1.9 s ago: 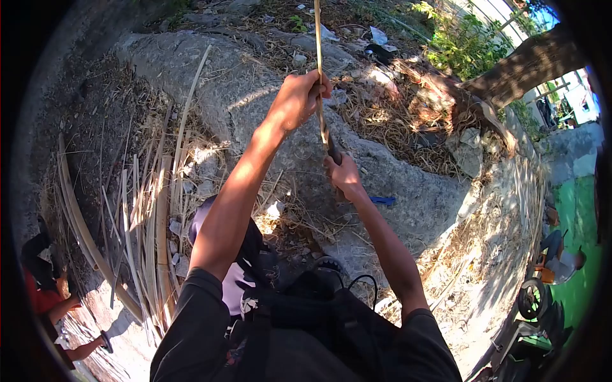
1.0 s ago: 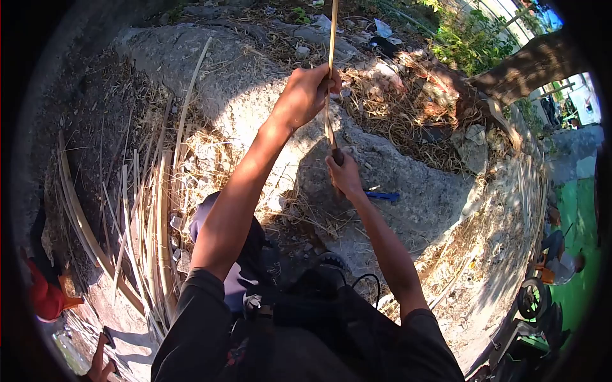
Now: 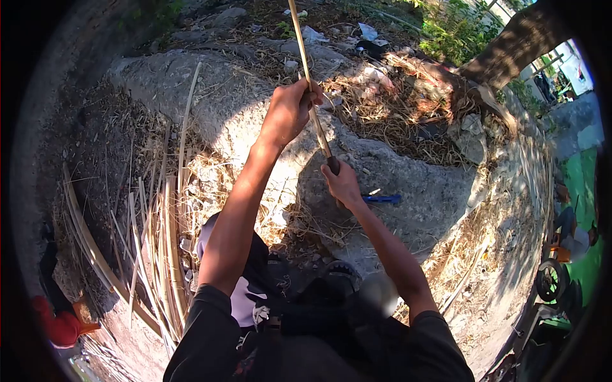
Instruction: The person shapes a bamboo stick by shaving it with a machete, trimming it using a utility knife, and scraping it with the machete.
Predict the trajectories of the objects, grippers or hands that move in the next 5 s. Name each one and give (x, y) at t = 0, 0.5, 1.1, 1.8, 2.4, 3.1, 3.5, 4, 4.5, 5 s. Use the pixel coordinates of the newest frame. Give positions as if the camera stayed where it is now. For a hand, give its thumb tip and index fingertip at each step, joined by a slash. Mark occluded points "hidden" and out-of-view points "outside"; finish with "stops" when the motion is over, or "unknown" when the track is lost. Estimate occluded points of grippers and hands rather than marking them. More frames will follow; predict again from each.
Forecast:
thin bamboo stick: (306, 69) (299, 66) (303, 63) (287, 50) (292, 52) (302, 64) (259, 51) (262, 45) (263, 48) (232, 55)
machete with dark handle: (323, 143) (322, 143) (323, 134) (327, 147) (326, 158) (333, 176) (330, 167) (328, 160) (326, 170) (330, 160)
left hand: (311, 95)/(318, 95) (308, 92)/(314, 93) (316, 95)/(321, 97) (311, 107)/(322, 108) (318, 110)/(325, 110) (320, 111)/(328, 112) (330, 95)/(322, 86) (318, 78)/(314, 72) (309, 73)/(305, 70) (271, 68)/(280, 64)
right hand: (325, 167)/(328, 173) (323, 168)/(329, 173) (323, 170)/(325, 175) (324, 176)/(325, 183) (325, 186)/(329, 186) (335, 205)/(338, 207) (329, 185)/(332, 192) (327, 183)/(330, 189) (326, 185)/(332, 191) (333, 185)/(335, 191)

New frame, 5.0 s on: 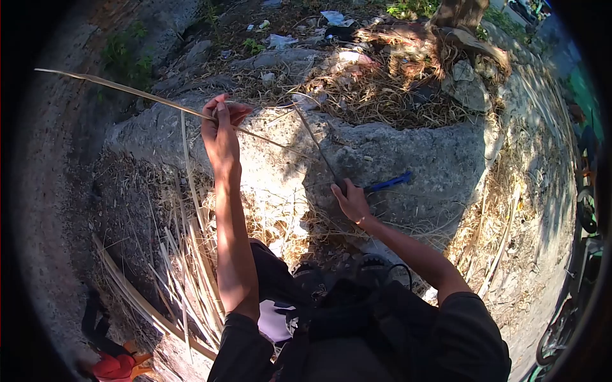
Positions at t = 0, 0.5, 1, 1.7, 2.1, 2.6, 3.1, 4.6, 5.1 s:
thin bamboo stick: (182, 108) (144, 154) (191, 162) (189, 160) (180, 170) (179, 187) (268, 276) (315, 243) (308, 241)
machete with dark handle: (325, 160) (339, 182) (327, 174) stops
blue utility knife: (389, 182) (389, 182) (383, 186) (420, 134) (414, 107) (447, 113) (434, 127) (408, 155) (358, 213)
left hand: (220, 103)/(228, 96) (159, 137)/(166, 122) (129, 165)/(131, 148) (128, 167)/(129, 156) (133, 166)/(133, 151) (118, 190)/(133, 164) (240, 313)/(250, 305) (317, 246)/(331, 253) (304, 247)/(320, 256)
right hand: (334, 184)/(340, 189) (349, 215)/(359, 202) (395, 188)/(390, 180) (413, 148)/(410, 153) (395, 129)/(387, 132) (423, 154)/(423, 144) (424, 172)/(420, 161) (404, 176)/(403, 178) (341, 235)/(348, 213)

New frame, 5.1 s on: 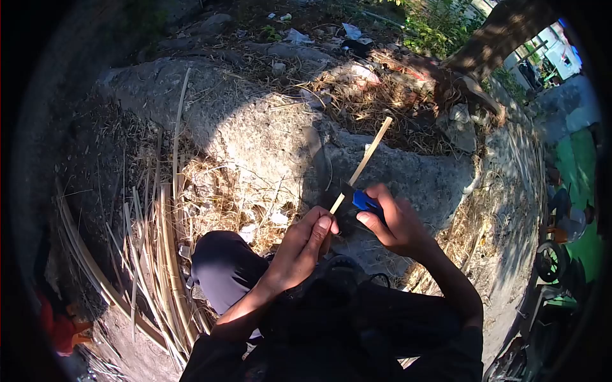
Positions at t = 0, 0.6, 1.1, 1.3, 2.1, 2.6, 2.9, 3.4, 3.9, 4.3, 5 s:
thin bamboo stick: (330, 214) (333, 215) (331, 216) (332, 216) (328, 215) (327, 218) (329, 218) (328, 215) (328, 213) (333, 211) (345, 226)
blue utility knife: (365, 202) (357, 203) (353, 204) (363, 188) (394, 145) (357, 203) (357, 202) (355, 196) (421, 135) (364, 192) (426, 134)
left hand: (328, 217)/(336, 231) (334, 219)/(337, 229) (332, 220)/(331, 229) (333, 222)/(330, 230) (328, 214)/(332, 231) (333, 219)/(342, 226) (334, 222)/(339, 232) (334, 217)/(335, 228) (331, 216)/(337, 230) (336, 215)/(343, 225) (349, 232)/(352, 240)
right hand: (360, 214)/(366, 196) (357, 212)/(365, 202) (353, 214)/(367, 208) (358, 203)/(370, 197) (398, 151)/(395, 153) (356, 211)/(365, 205) (356, 209)/(365, 203) (355, 204)/(363, 197) (424, 140)/(416, 148) (364, 200)/(370, 192) (429, 140)/(421, 149)

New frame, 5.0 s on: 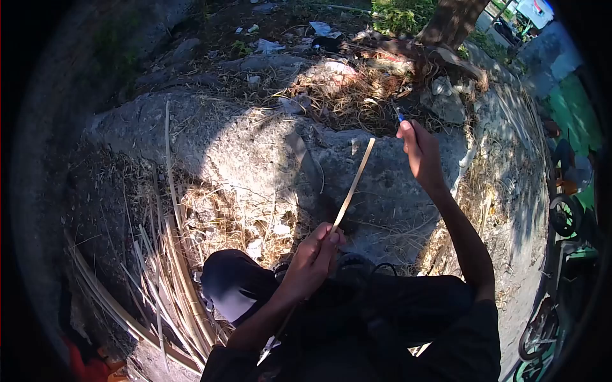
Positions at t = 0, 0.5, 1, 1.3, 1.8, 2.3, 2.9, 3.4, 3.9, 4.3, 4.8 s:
thin bamboo stick: (333, 230) (335, 224) (326, 220) (324, 219) (343, 238) (331, 222) (327, 220) (322, 219) (311, 217) (297, 222) (277, 220)
blue utility knife: (401, 118) (388, 149) (358, 185) (346, 208) (388, 143) (356, 187) (346, 209) (341, 206) (334, 196) (369, 121) (316, 135)
left hand: (337, 235)/(343, 241) (341, 230)/(346, 236) (326, 222)/(336, 231) (322, 221)/(331, 236) (343, 245)/(344, 258) (328, 224)/(337, 237) (327, 223)/(337, 231) (321, 224)/(331, 234) (311, 221)/(319, 233) (297, 226)/(306, 233) (276, 225)/(291, 233)
right hand: (404, 124)/(400, 136) (365, 162)/(362, 160) (359, 193)/(359, 185) (345, 218)/(350, 204) (387, 146)/(395, 147) (356, 201)/(360, 182) (349, 217)/(351, 205) (344, 216)/(345, 202) (337, 204)/(339, 189) (372, 127)/(367, 132) (291, 160)/(294, 143)

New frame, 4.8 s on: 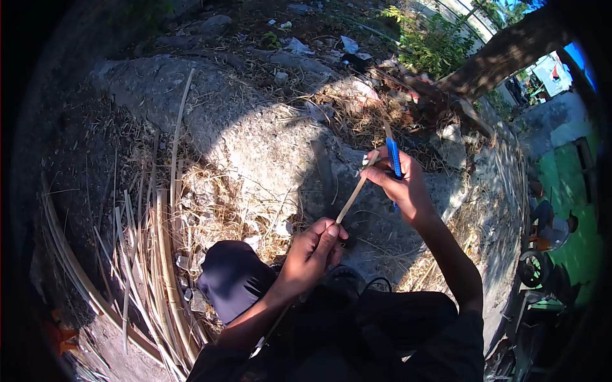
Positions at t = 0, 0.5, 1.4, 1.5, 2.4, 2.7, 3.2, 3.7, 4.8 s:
thin bamboo stick: (337, 223) (319, 217) (328, 224) (329, 229) (352, 229) (348, 232) (353, 236) (365, 242) (360, 249)
blue utility knife: (394, 158) (380, 144) (360, 224) (352, 226) (378, 197) (391, 158) (410, 161) (417, 181) (419, 184)
left hand: (336, 228)/(344, 238) (314, 219)/(328, 233) (324, 230)/(331, 244) (328, 236)/(334, 247) (355, 231)/(355, 245) (350, 234)/(351, 250) (351, 236)/(354, 253) (361, 246)/(365, 247) (355, 251)/(362, 266)
right hand: (367, 172)/(368, 158) (351, 157)/(350, 140) (352, 236)/(361, 218) (348, 238)/(355, 219) (376, 208)/(381, 196) (390, 162)/(393, 159) (392, 173)/(384, 163) (395, 194)/(388, 184) (395, 197)/(390, 187)

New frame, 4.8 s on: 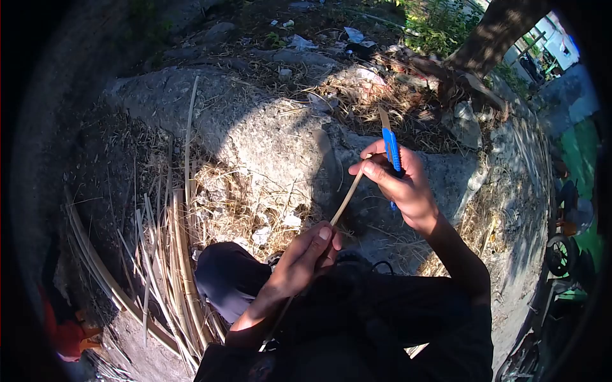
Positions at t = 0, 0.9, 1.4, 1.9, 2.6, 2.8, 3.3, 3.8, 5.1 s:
thin bamboo stick: (331, 225) (322, 220) (321, 220) (323, 225) (327, 227) (319, 217) (330, 223) (328, 227) (319, 225)
blue utility knife: (392, 151) (346, 213) (343, 216) (353, 189) (401, 138) (419, 121) (403, 137) (431, 117) (340, 219)
left hand: (327, 228)/(339, 245) (318, 223)/(330, 243) (321, 224)/(328, 241) (324, 228)/(327, 245) (326, 225)/(327, 248) (315, 221)/(322, 242) (330, 227)/(333, 247) (322, 231)/(335, 252) (316, 228)/(327, 243)
right hand: (364, 166)/(361, 158) (344, 226)/(342, 207) (345, 228)/(338, 214) (356, 198)/(355, 183) (398, 139)/(402, 132) (417, 123)/(418, 126) (378, 148)/(379, 129) (415, 116)/(416, 110) (339, 232)/(341, 208)

